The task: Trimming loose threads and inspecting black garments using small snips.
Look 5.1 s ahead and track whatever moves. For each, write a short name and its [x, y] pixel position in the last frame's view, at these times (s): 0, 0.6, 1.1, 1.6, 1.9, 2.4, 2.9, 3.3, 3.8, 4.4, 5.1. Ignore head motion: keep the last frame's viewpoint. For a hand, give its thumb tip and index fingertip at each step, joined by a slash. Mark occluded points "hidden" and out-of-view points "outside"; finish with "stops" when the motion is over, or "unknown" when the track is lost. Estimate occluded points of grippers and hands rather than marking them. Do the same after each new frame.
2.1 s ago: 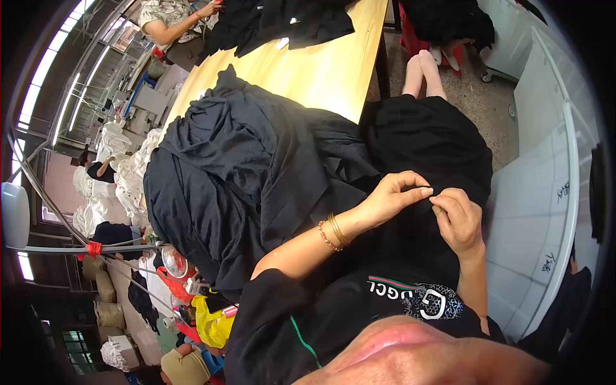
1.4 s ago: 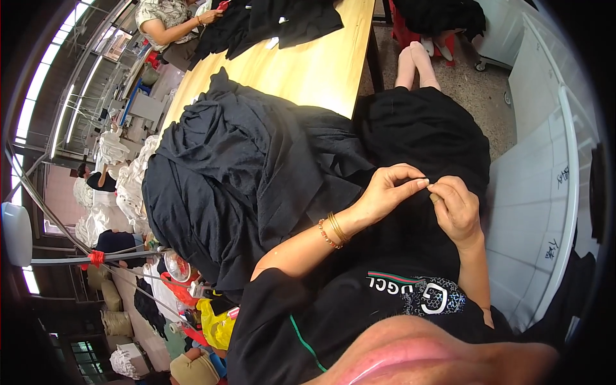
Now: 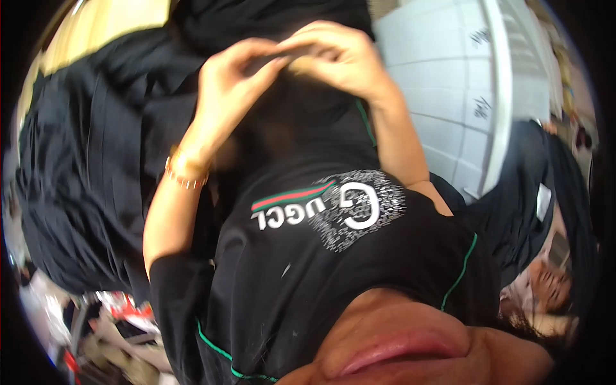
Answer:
black buttoned garment: [294, 67] [295, 60] [283, 83] [273, 87] [276, 86] [276, 88] [277, 79] [265, 69] [264, 45] [257, 36] [263, 69]
left hand: [281, 63]/[278, 51] [240, 81]/[241, 74] [267, 68]/[270, 62] [261, 64]/[265, 55] [261, 63]/[263, 52] [262, 70]/[265, 57] [269, 65]/[271, 54] [240, 52]/[235, 46] [249, 53]/[245, 54] [247, 47]/[248, 42] [246, 44]/[247, 45]
right hand: [295, 67]/[282, 47] [258, 91]/[260, 78] [284, 70]/[282, 61] [281, 71]/[280, 53] [283, 60]/[288, 52] [278, 72]/[285, 61] [288, 52]/[286, 41] [293, 42]/[279, 27] [280, 71]/[279, 69] [268, 58]/[257, 54] [273, 64]/[270, 55]

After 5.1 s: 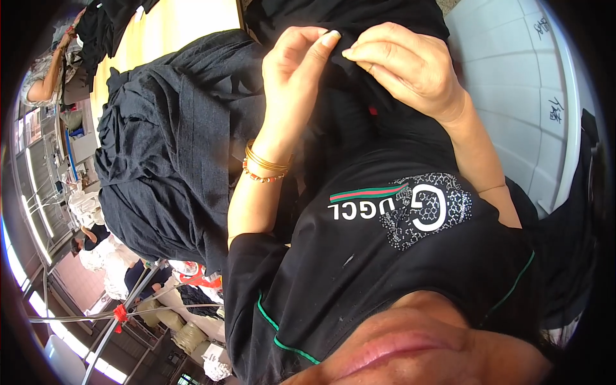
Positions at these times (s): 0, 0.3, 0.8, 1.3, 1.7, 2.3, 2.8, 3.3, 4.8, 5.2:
black buttoned garment: [351, 63] [355, 70] [343, 49] [343, 46] [342, 40] [345, 40] [347, 37] [351, 36] [364, 44] [355, 50]
left hand: [332, 38]/[333, 39] [348, 47]/[343, 42] [347, 53]/[350, 44] [353, 49]/[358, 51] [360, 47]/[359, 40] [363, 54]/[360, 48] [366, 64]/[363, 57] [365, 67]/[364, 59] [356, 40]/[359, 36] [338, 39]/[335, 34]
right hand: [361, 59]/[357, 50] [366, 59]/[367, 52] [368, 53]/[363, 48] [376, 58]/[365, 52] [376, 46]/[371, 40] [378, 52]/[374, 46] [385, 56]/[372, 33] [383, 62]/[385, 49] [419, 21]/[415, 9] [390, 49]/[389, 34]

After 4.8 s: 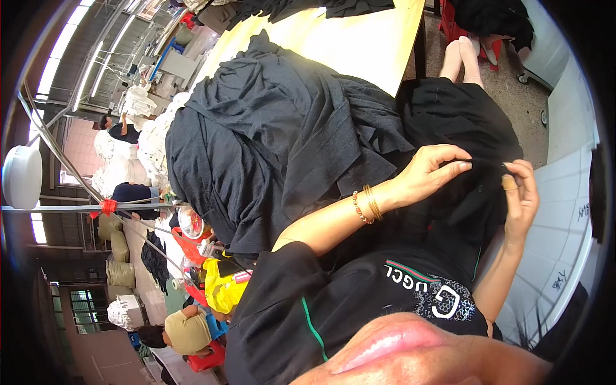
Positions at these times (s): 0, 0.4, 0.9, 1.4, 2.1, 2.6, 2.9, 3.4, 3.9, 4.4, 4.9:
black buttoned garment: [467, 173] [460, 174] [460, 179] [460, 183] [456, 190] [458, 197] stops
left hand: [466, 168]/[467, 166] [459, 163]/[459, 157] [444, 140]/[439, 137] [444, 161]/[440, 156] [467, 192]/[464, 183] [470, 193]/[467, 191] [467, 191]/[467, 188] [462, 194]/[464, 183] [461, 189]/[465, 181] [461, 195]/[463, 187] [453, 194]/[458, 192]
right hand: [505, 177]/[508, 168] [477, 185]/[484, 176] [503, 214]/[503, 197] [508, 200]/[509, 189] [466, 225]/[463, 209] [479, 205]/[476, 199] [478, 202]/[476, 195] [476, 194]/[480, 194] [477, 193]/[478, 170] [473, 198]/[477, 190] [466, 201]/[472, 196]

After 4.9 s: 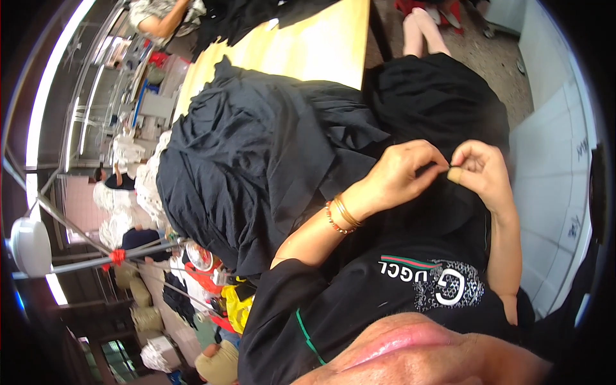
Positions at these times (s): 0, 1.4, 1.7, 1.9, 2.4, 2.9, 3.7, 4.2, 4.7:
black buttoned garment: [443, 173] hidden [570, 134] [566, 196] [439, 122] [441, 102] stops
black buttoned garment: [289, 10] [289, 10] [289, 10] [289, 10] [289, 10] [289, 10] [289, 10] outside outside
left hand: [436, 171]/[440, 167] [325, 99]/[320, 93] [421, 119]/[403, 78] [461, 197]/[465, 156] [428, 200]/[441, 168] [386, 121]/[388, 99] [294, 20]/outside outside outside

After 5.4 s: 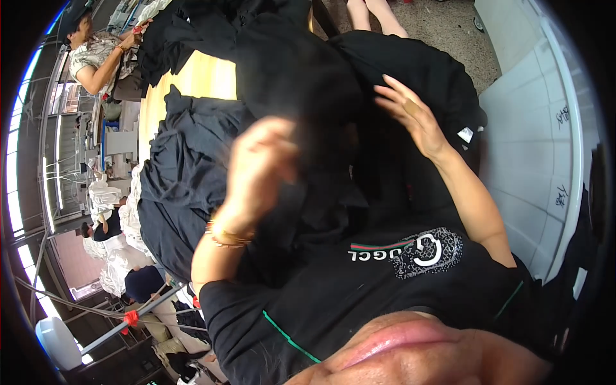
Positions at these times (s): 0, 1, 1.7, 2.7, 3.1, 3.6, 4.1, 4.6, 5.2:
black buttoned garment: [298, 82] [403, 143] [394, 113] [402, 162] [400, 169] [400, 170] [402, 173] [401, 177] [411, 184]
left hand: [280, 140]/[290, 125] [358, 122]/[359, 114] [418, 132]/[426, 128] [398, 140]/[403, 139] [399, 147]/[407, 144] [402, 152]/[410, 147] [395, 146]/[403, 144] [403, 153]/[410, 154] [418, 165]/[422, 160]
right hand: [402, 103]/[383, 86] [486, 136]/[482, 117] [416, 160]/[414, 151] [430, 161]/[426, 148] [420, 158]/[414, 144] [420, 165]/[415, 149] [420, 163]/[416, 149] [424, 186]/[415, 179] [434, 208]/[428, 204]

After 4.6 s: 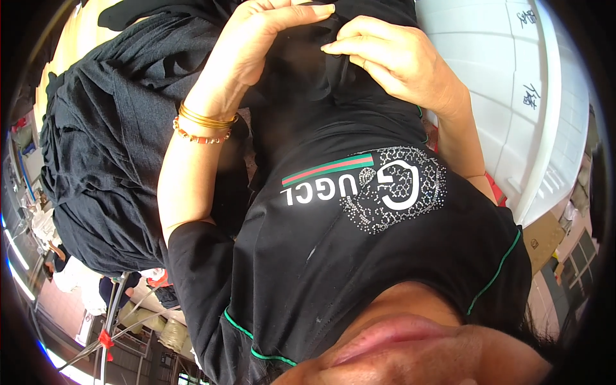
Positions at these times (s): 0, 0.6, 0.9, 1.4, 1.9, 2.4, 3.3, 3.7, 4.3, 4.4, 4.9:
black buttoned garment: [313, 53] [332, 53] [326, 43] [326, 37] [330, 54] [329, 55] [280, 30] [296, 24] [332, 49] [330, 46] [335, 51]
left hand: [307, 13]/[320, 14] [335, 26]/[341, 20] [320, 57]/[311, 49] [327, 55]/[326, 47] [327, 42]/[338, 37] [332, 45]/[334, 38] [346, 45]/[344, 41] [340, 42]/[344, 40] [329, 38]/[332, 27] [327, 35]/[329, 24] [320, 32]/[332, 28]
right hand: [351, 60]/[336, 50] [375, 83]/[364, 74] [355, 68]/[345, 56] [356, 71]/[346, 63] [362, 68]/[350, 58] [353, 55]/[355, 49] [372, 48]/[366, 39] [366, 46]/[357, 37] [357, 43]/[354, 34] [349, 37]/[344, 26] [357, 46]/[359, 37]

